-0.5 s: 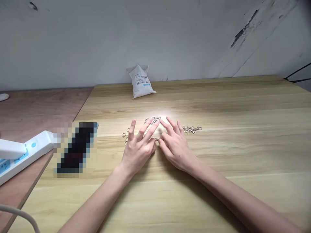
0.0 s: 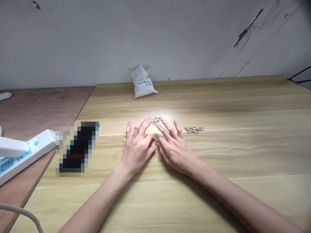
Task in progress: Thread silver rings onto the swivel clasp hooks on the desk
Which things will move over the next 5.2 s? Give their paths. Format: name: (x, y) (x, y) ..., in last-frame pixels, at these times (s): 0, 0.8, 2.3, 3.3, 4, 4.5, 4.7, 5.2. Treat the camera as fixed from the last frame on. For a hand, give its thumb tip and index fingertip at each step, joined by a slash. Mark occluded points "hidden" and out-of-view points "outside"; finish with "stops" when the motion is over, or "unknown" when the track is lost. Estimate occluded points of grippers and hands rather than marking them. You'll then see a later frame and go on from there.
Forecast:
silver split ring: (130, 130) (130, 130) (130, 130) (130, 130) (130, 130) (130, 130) (131, 132) (136, 131)
left hand: (153, 140)/(153, 142) (152, 139)/(153, 140) (154, 140)/(158, 138) (156, 142)/(158, 143) (158, 145)/(158, 147) (128, 131)/(126, 130) (131, 132)/(128, 134) (134, 131)/(133, 136)
right hand: (160, 144)/(158, 144) (163, 141)/(160, 143) (163, 140)/(159, 139) (162, 144)/(158, 143) (161, 147)/(157, 149) (172, 125)/(170, 120) (188, 121)/(187, 120) (185, 127)/(189, 135)

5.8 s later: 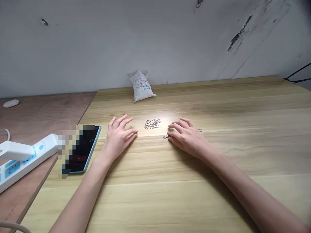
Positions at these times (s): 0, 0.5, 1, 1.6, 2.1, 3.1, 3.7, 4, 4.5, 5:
silver swivel clasp: (166, 137) (166, 137) (165, 136) (159, 141) (156, 140) (158, 139) (156, 144) (157, 145) (158, 137) (158, 137)
silver split ring: hidden hidden hidden (144, 134) (152, 140) (156, 139) (155, 144) (156, 147) (156, 140) (156, 140)
left hand: (136, 134)/(136, 135) (136, 132)/(137, 136) (138, 134)/(139, 137) (142, 135)/(143, 134) (149, 138)/(150, 141) (155, 142)/(156, 143) (154, 142)/(155, 144) (153, 142)/(153, 147) (131, 136)/(129, 126) (131, 136)/(129, 137)
right hand: (170, 136)/(169, 137) (171, 135)/(171, 137) (170, 133)/(172, 139) (164, 139)/(165, 143) (162, 141)/(161, 141) (160, 141)/(157, 141) (160, 143)/(155, 143) (160, 145)/(159, 148) (168, 134)/(166, 132) (200, 128)/(196, 127)

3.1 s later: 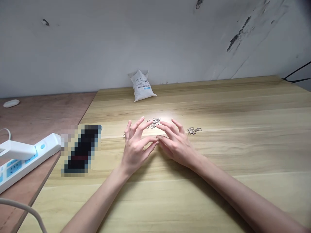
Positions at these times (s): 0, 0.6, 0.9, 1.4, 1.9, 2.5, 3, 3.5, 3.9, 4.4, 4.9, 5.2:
silver split ring: (157, 138) (156, 143) (156, 145) (157, 139) (157, 139) (157, 139) (157, 139) (157, 139) (157, 139) (157, 139) (157, 139) hidden
silver swivel clasp: hidden hidden hidden hidden (201, 136) (191, 140) (176, 137) (169, 140) (166, 142) (167, 138) (167, 137) (161, 140)
silver split ring: hidden hidden hidden (131, 139) (131, 139) (131, 139) (132, 139) (146, 136) (140, 131) (152, 138) (155, 141) (157, 139)
silver swivel clasp: hidden hidden hidden hidden (205, 142) (188, 147) (174, 150) (174, 150) (174, 150) (174, 150) (174, 150) hidden
left hand: (156, 140)/(157, 142) (155, 141)/(156, 142) (154, 141)/(154, 145) (132, 135)/(130, 125) (132, 135)/(130, 136) (129, 140)/(127, 140) (131, 135)/(129, 138) (145, 136)/(143, 136) (141, 130)/(139, 129) (153, 140)/(151, 138) (155, 142)/(153, 142) (155, 140)/(154, 141)
right hand: (161, 139)/(158, 139) (161, 141)/(156, 141) (161, 143)/(160, 146) (169, 133)/(167, 131) (201, 127)/(197, 126) (200, 144)/(200, 144) (178, 139)/(174, 139) (173, 141)/(171, 141) (171, 140)/(172, 145) (168, 139)/(173, 141) (170, 136)/(170, 140) (167, 141)/(163, 142)

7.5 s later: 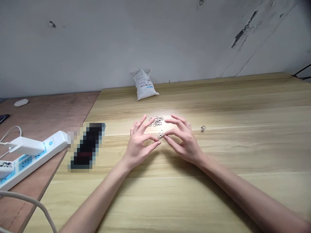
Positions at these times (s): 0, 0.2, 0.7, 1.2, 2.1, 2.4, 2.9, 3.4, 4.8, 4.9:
silver swivel clasp: (163, 136) (163, 136) (162, 141) hidden hidden hidden (158, 159) stops
silver split ring: (159, 137) (160, 137) (161, 140) hidden hidden hidden (164, 160) stops
left hand: (159, 141)/(157, 143) (160, 142)/(159, 144) (160, 141)/(160, 143) (160, 140)/(157, 138) (155, 139)/(156, 144) (156, 138)/(158, 140) (142, 134)/(141, 126) (138, 139)/(133, 141) (136, 146)/(132, 146) (135, 146)/(132, 148)
right hand: (167, 136)/(165, 138) (168, 135)/(165, 135) (162, 143)/(159, 142) (163, 140)/(157, 140) (160, 142)/(162, 144) (160, 141)/(161, 144) (176, 124)/(176, 121) (182, 120)/(187, 117) (204, 129)/(202, 130) (203, 129)/(200, 129)

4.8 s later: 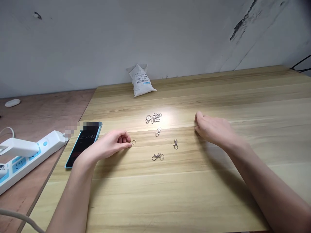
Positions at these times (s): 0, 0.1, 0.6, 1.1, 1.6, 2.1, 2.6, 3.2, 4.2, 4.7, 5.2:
silver swivel clasp: hidden hidden (190, 125) (191, 124) (190, 124) (190, 124) (190, 123) (189, 123) (188, 123) (183, 123) (182, 123)
left hand: (133, 145)/(129, 145) (132, 144)/(129, 146) (131, 147)/(129, 146) (126, 148)/(122, 150) (124, 150)/(120, 152) (122, 151)/(117, 152) (123, 150)/(115, 152) (128, 146)/(117, 153) (134, 139)/(131, 143) stops
right hand: (202, 126)/(199, 126) (200, 125)/(198, 125) (193, 126)/(190, 125) (191, 126)/(189, 124) (190, 125)/(188, 124) (190, 125)/(188, 124) (188, 124)/(187, 124) (188, 124)/(186, 124) (187, 125)/(186, 125) (183, 126)/(180, 126) (184, 126)/(180, 124)

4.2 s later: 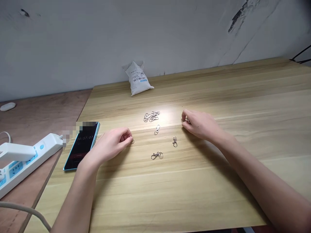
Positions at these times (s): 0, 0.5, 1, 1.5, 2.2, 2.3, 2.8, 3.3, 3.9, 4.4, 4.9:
silver swivel clasp: (187, 120) (182, 120) (181, 119) (181, 121) (180, 120) (180, 119) hidden hidden hidden hidden hidden
left hand: (132, 138)/(129, 142) (133, 138)/(131, 142) (133, 138)/(131, 141) (133, 137)/(131, 140) (133, 137)/(131, 141) (134, 137)/(132, 141) (133, 133)/(132, 136) (134, 130)/(134, 132) (142, 133)/(139, 137) (142, 133)/(138, 138) (140, 133)/(135, 139)
right hand: (187, 121)/(185, 122) (182, 123)/(180, 123) (183, 123)/(179, 121) (184, 125)/(179, 122) (183, 122)/(179, 123) (183, 122)/(179, 123) (183, 120)/(178, 122) (175, 121)/(169, 122) (169, 129)/(163, 133) (167, 133)/(162, 136) (168, 133)/(163, 136)

